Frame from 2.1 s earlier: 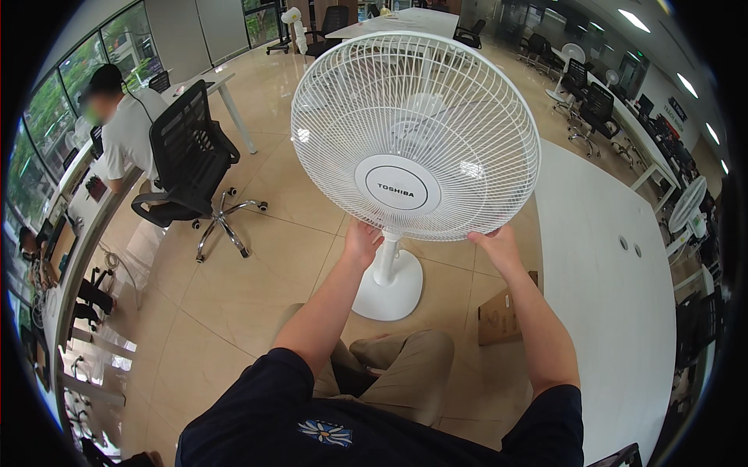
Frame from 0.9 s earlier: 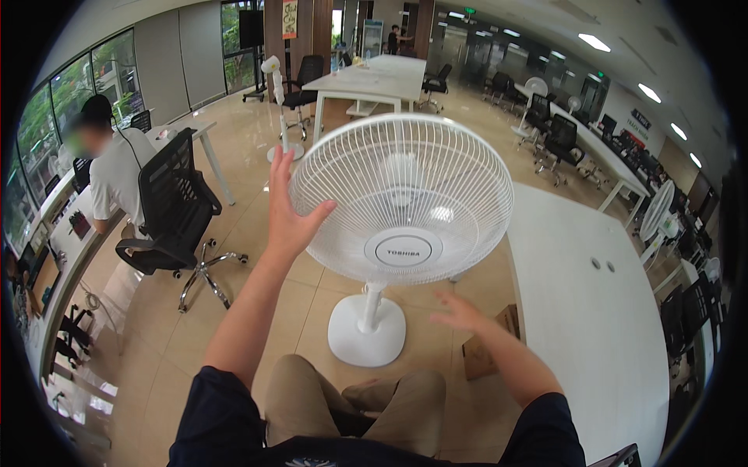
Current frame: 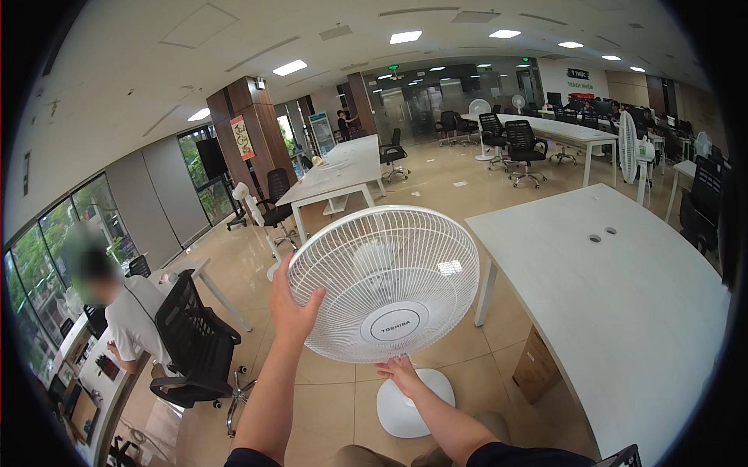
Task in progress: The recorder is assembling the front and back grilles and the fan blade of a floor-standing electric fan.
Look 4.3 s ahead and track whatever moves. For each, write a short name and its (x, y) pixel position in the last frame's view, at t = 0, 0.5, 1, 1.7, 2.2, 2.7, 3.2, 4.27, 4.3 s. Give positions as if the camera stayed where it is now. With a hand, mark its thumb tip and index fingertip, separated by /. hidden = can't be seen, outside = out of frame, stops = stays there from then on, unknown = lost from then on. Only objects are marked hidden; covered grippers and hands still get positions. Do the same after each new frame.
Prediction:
left hand: (325, 288)/(292, 256) (322, 285)/(291, 251) (318, 280)/(287, 253) (319, 281)/(289, 252) (291, 316)/(290, 309) (297, 331)/(300, 327) (277, 324)/(301, 319) (283, 330)/(296, 323) (285, 330)/(298, 321)
right hand: (388, 357)/(390, 348) (389, 364)/(387, 355) (391, 368)/(388, 376) (433, 346)/(403, 349) (473, 317)/(452, 318) (493, 296)/(473, 293) (493, 269)/(480, 273) (489, 283)/(481, 282) (489, 282)/(481, 282)

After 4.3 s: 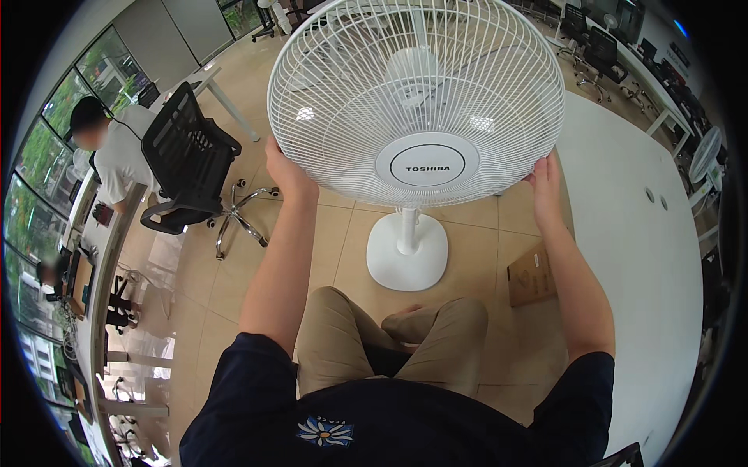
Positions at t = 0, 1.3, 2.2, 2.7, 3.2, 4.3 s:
white Toshiba front fan grille: (420, 117) (420, 109) (395, 150) (341, 283) (321, 329) (624, 354)
left hand: (274, 137)/(292, 127) (279, 127)/(294, 116) (248, 188)/(268, 163) (264, 303)/(281, 290) (284, 303)/(294, 291) (364, 282)/(380, 288)
right hand: (539, 153)/(528, 148) (539, 156)/(535, 154) (520, 186)/(518, 160) (439, 272)/(443, 233) (433, 337)/(447, 318) unknown

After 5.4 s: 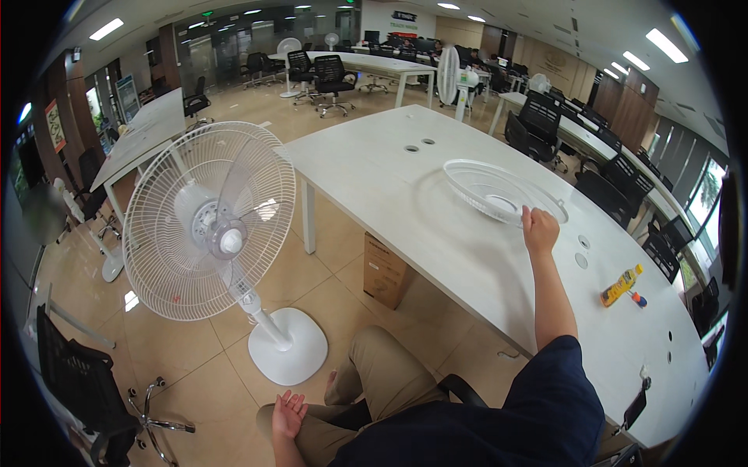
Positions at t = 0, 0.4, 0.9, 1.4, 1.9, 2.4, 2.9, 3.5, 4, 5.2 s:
clear plastic fan blade: (227, 236) (227, 236) (227, 236) (227, 236) (231, 236) (212, 247) (213, 246) (210, 243) (211, 249) (212, 243)
white blade locking cap: (231, 242) (231, 242) (231, 242) (231, 242) (231, 242) (231, 242) (215, 249) stops
left hand: (276, 395)/(289, 392) (283, 393)/(295, 389) (284, 393)/(295, 389) (296, 394)/(299, 391) (304, 406)/(301, 404) (234, 285)/(218, 270) (220, 270)/(219, 249) (222, 261)/(212, 249) (223, 265)/(208, 258) (227, 266)/(214, 251)
right hand: (523, 209)/(533, 223) (518, 215)/(525, 228) (509, 210)/(513, 217) (351, 212)/(355, 209) (308, 201)/(301, 191) (301, 215)/(304, 205) (290, 238)/(286, 231) (287, 242)/(285, 238) (287, 248)/(284, 245) (292, 236)/(286, 228)

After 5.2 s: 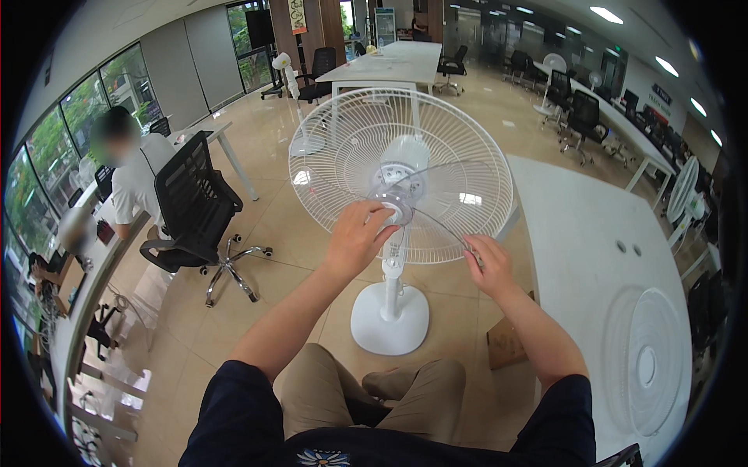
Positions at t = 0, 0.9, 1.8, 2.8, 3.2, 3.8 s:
white blade locking cap: (392, 214) (393, 220) (400, 217) (402, 221) (405, 219) (410, 217)
left hand: (392, 231)/(391, 213) (361, 204)/(345, 181) (324, 201)/(324, 198) (407, 386)/(405, 373) (353, 389)/(351, 380) (360, 387)/(358, 382)
right hand: (467, 251)/(467, 240) (451, 241)/(447, 232) (412, 237)/(402, 219) (411, 236)/(404, 220) (410, 233)/(408, 220) (411, 235)/(412, 222)

